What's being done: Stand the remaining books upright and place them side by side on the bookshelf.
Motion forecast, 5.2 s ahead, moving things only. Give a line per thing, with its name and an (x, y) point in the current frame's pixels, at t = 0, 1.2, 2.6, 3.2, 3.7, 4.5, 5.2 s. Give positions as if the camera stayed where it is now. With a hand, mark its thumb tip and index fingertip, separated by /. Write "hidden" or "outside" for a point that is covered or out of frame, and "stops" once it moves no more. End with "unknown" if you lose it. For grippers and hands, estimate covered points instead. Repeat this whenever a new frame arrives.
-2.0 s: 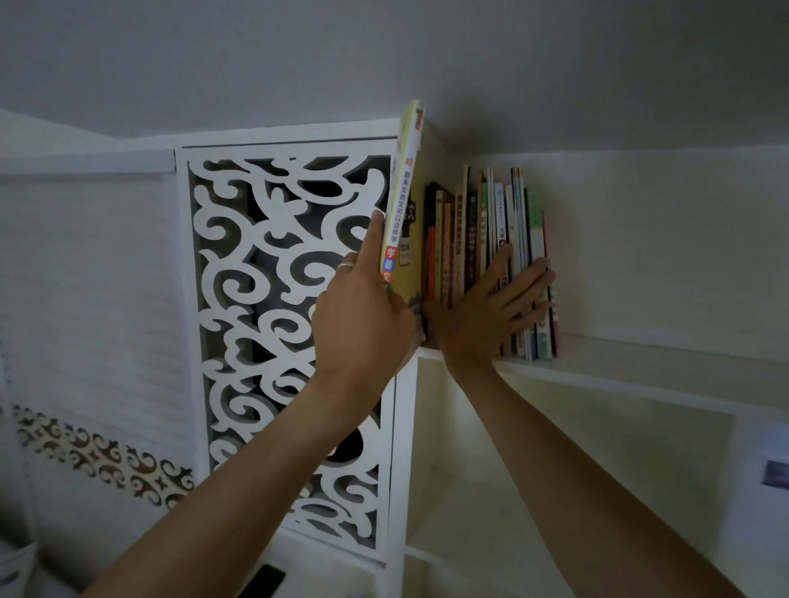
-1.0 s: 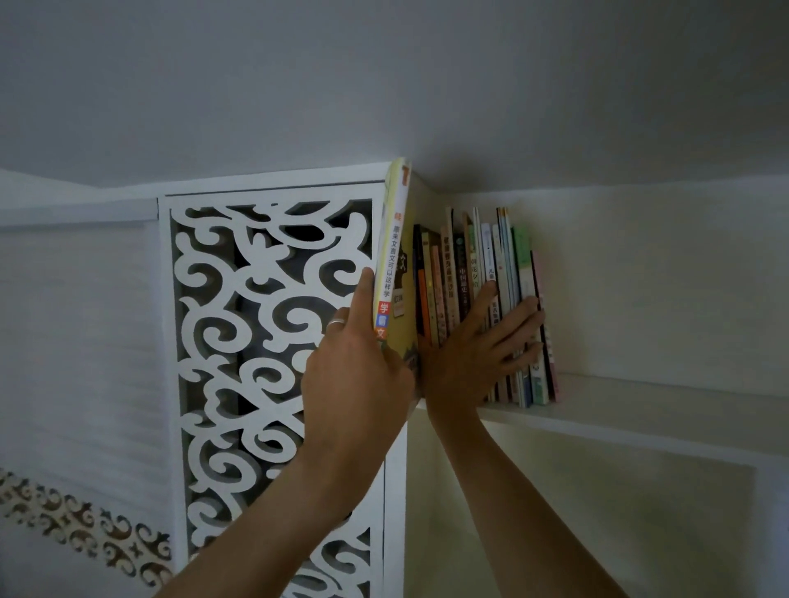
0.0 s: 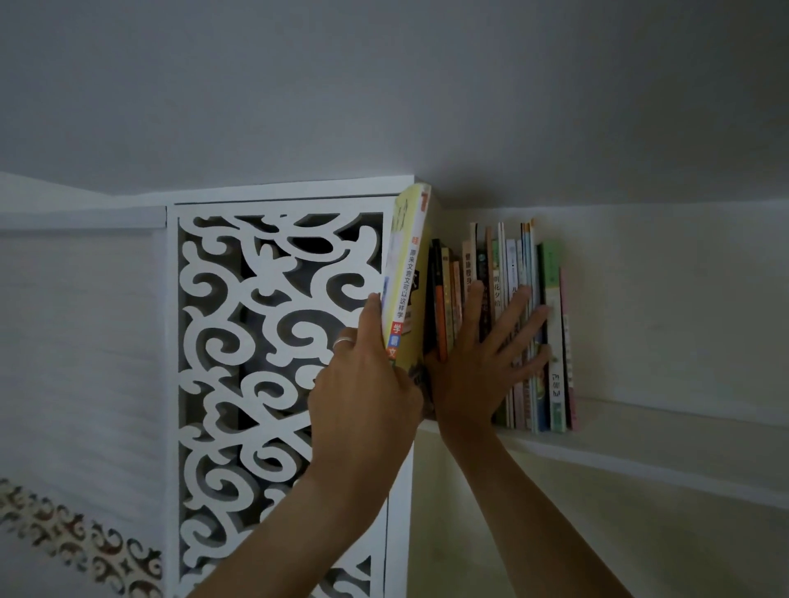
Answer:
yellow book with white spine: (407, 290) (421, 279) (417, 316) stops
thin blue book: hidden (448, 267) (441, 288) (552, 258) (616, 291) (608, 311) (602, 328)
thin pink book: (568, 349) (568, 349) (568, 349) (568, 349) outside (718, 378) (622, 307)
left hand: (389, 366)/(372, 282) (441, 324)/(426, 303) (437, 324)/(428, 311) (512, 299)/(503, 290) (580, 324)/(569, 304) (570, 357)/(572, 328) (583, 366)/(580, 328)
right hand: (436, 325)/(490, 290) (440, 343)/(466, 291) (500, 354)/(566, 296) (508, 346)/(563, 300) (624, 401)/(604, 379) (701, 375)/(703, 393) (573, 348)/(568, 331)

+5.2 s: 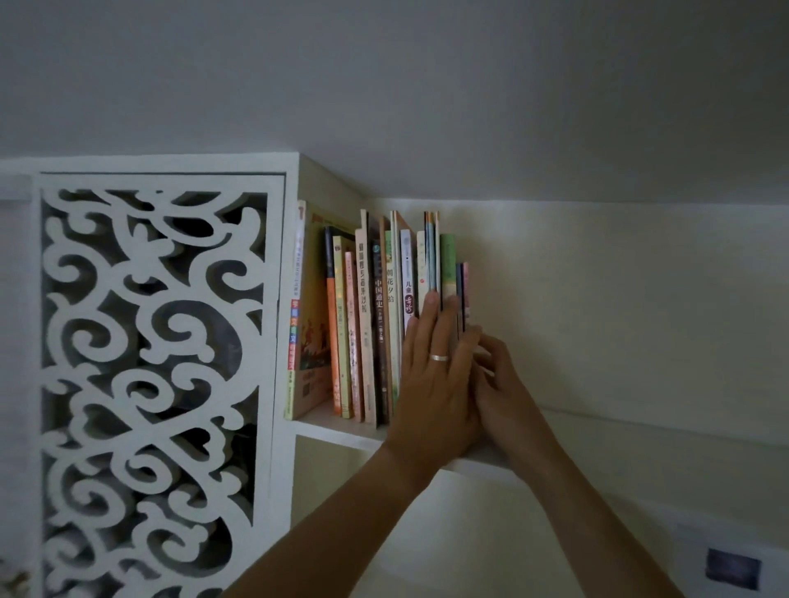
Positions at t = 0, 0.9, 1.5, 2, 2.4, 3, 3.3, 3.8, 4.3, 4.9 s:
thin pink book: (467, 302) (440, 319) (416, 350) stops
white magazines with colorful cover: (397, 302) (397, 302) (397, 302) (396, 305) (394, 304) (405, 298) (354, 292) (255, 298) (254, 275) (272, 275)
left hand: (475, 366)/(473, 326) (389, 351)/(363, 310) (402, 366)/(395, 361) (409, 359)/(399, 352) (410, 360)/(390, 338) (403, 366)/(371, 290) (337, 385)/(319, 282) (236, 411)/(213, 298) (229, 385)/(203, 277) (239, 398)/(225, 299)
right hand: (464, 347)/(463, 329) (434, 383)/(460, 329) (421, 383)/(456, 326) (421, 379)/(454, 329) (421, 382)/(452, 326) (416, 385)/(465, 318) (426, 367)/(476, 312) (378, 358)/(449, 310) (313, 337)/(379, 287) (337, 338)/(366, 284)

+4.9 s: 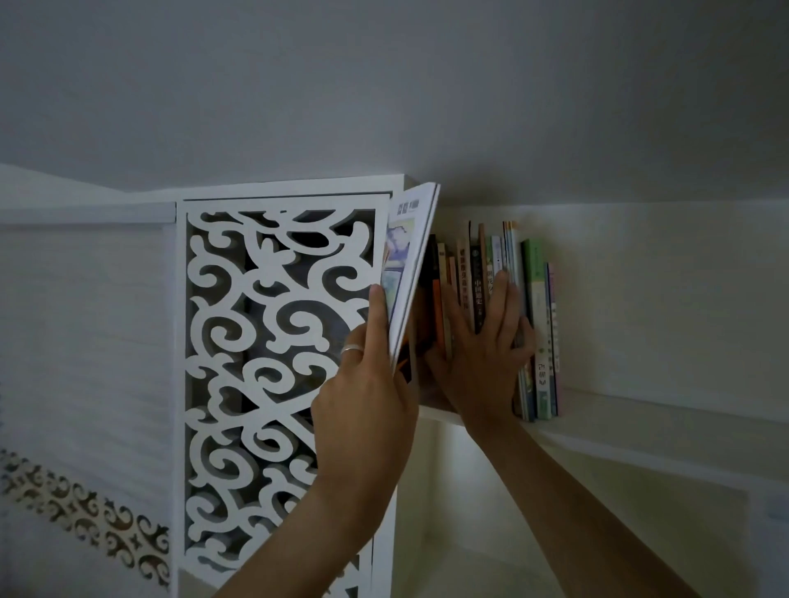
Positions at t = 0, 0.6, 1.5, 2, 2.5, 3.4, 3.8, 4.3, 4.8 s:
white magazines with colorful cover: (408, 277) (419, 286) (425, 287) (412, 289) (423, 357) (431, 357) (373, 311) (406, 318) (412, 309)
left hand: (383, 373)/(372, 296) (399, 354)/(395, 281) (420, 331)/(410, 317) (412, 342)/(415, 337) (419, 324)/(427, 329) (402, 348)/(412, 335) (367, 316)/(375, 332) (399, 320)/(399, 308) (407, 317)/(405, 299)
right hand: (435, 331)/(463, 283) (430, 331)/(472, 285) (433, 329)/(472, 292) (439, 333)/(471, 291) (413, 389)/(439, 334) (457, 342)/(463, 322) (455, 323)/(528, 291) (433, 325)/(523, 295) (431, 326)/(523, 295)

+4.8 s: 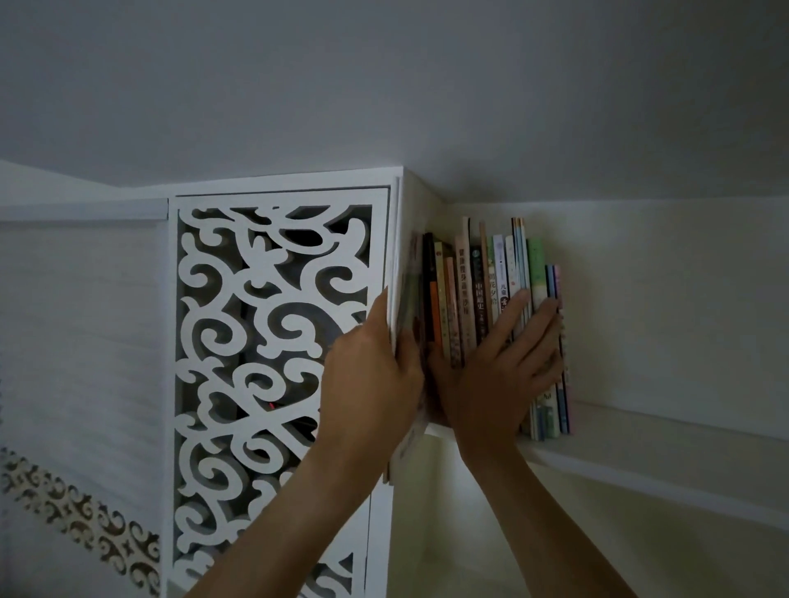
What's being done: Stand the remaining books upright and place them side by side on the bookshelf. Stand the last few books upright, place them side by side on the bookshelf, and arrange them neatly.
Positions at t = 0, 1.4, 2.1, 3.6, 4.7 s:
white magazines with colorful cover: (407, 314) (441, 264) (439, 275) (431, 288) (431, 288)
white magazine with dark dress cover: (469, 290) (469, 290) (469, 290) (469, 290) (451, 312)
left hand: (401, 323)/(399, 303) (427, 323)/(408, 280) (446, 342)/(413, 298) (490, 364)/(473, 362) (455, 393)/(453, 355)
right hand: (431, 332)/(532, 299) (462, 332)/(532, 305) (444, 344)/(528, 305) (490, 371)/(570, 309) (514, 364)/(546, 316)

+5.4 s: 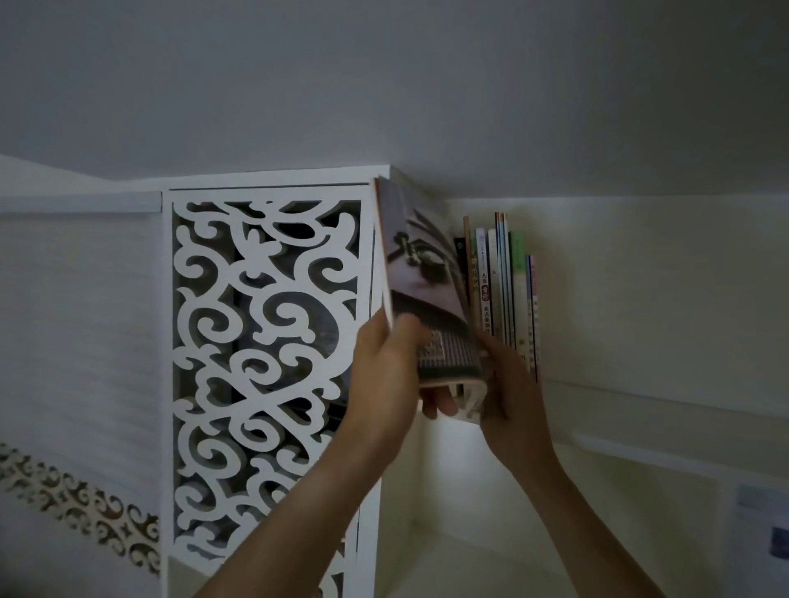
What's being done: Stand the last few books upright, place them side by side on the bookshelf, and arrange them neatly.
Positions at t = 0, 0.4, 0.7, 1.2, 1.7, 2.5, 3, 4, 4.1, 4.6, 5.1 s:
white magazine with dark dress cover: (428, 290) (420, 289) (448, 275) (472, 247) (475, 328) (433, 310) (445, 255) (374, 297) (374, 294) (390, 290) (395, 299)
left hand: (416, 324)/(429, 334) (368, 289)/(450, 305) (418, 326)/(408, 248) (492, 389)/(435, 288) (392, 361)/(383, 344) (357, 304)/(394, 303) (458, 343)/(417, 284) (361, 330)/(346, 287) (367, 328)/(347, 288) (386, 323)/(380, 298) (372, 330)/(377, 307)
right hand: (473, 378)/(469, 335) (472, 341)/(483, 308) (481, 330)/(477, 310) (508, 296)/(485, 297) (561, 307)/(517, 318) (468, 367)/(472, 311) (420, 342)/(425, 297) (419, 340)/(513, 293) (411, 330)/(502, 287) (416, 326)/(491, 284) (417, 327)/(497, 283)

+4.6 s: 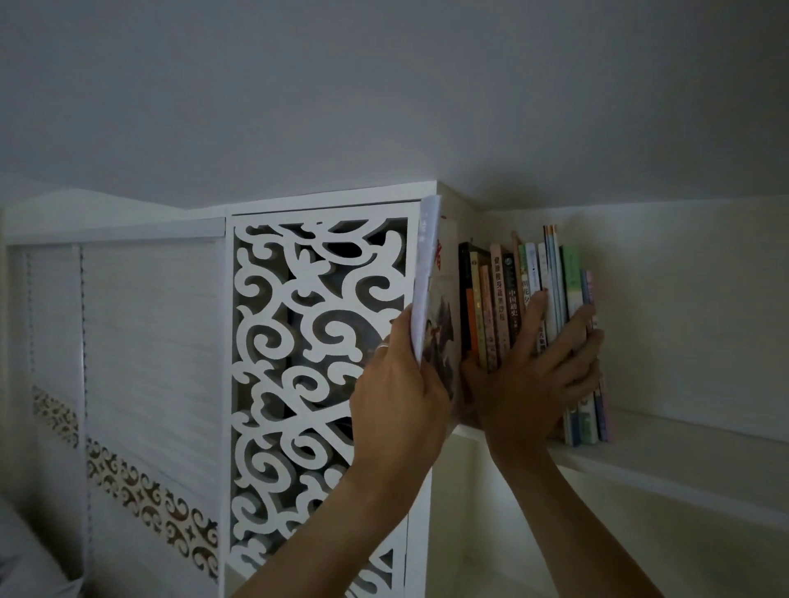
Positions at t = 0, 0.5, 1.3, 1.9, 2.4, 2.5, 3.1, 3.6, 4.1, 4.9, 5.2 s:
white magazine with dark dress cover: (435, 314) (443, 321) (478, 285) (459, 263) (459, 273) stops
left hand: (432, 348)/(427, 319) (418, 352)/(423, 328) (474, 325)/(465, 312) (487, 329)/(440, 289) (476, 330)/(451, 301) (473, 333)/(461, 324) (481, 337)/(463, 301) (488, 343)/(474, 304) (497, 292)/(488, 274) (518, 308)/(495, 258) (547, 314)/(502, 256)
right hand: (466, 346)/(549, 303) (467, 348)/(556, 301) (497, 344)/(564, 306) (485, 356)/(560, 312) (508, 363)/(572, 307) (517, 364)/(600, 307) (526, 377)/(616, 317) (522, 377)/(609, 320) (523, 376)/(612, 321) (506, 382)/(614, 313) (516, 384)/(626, 318)

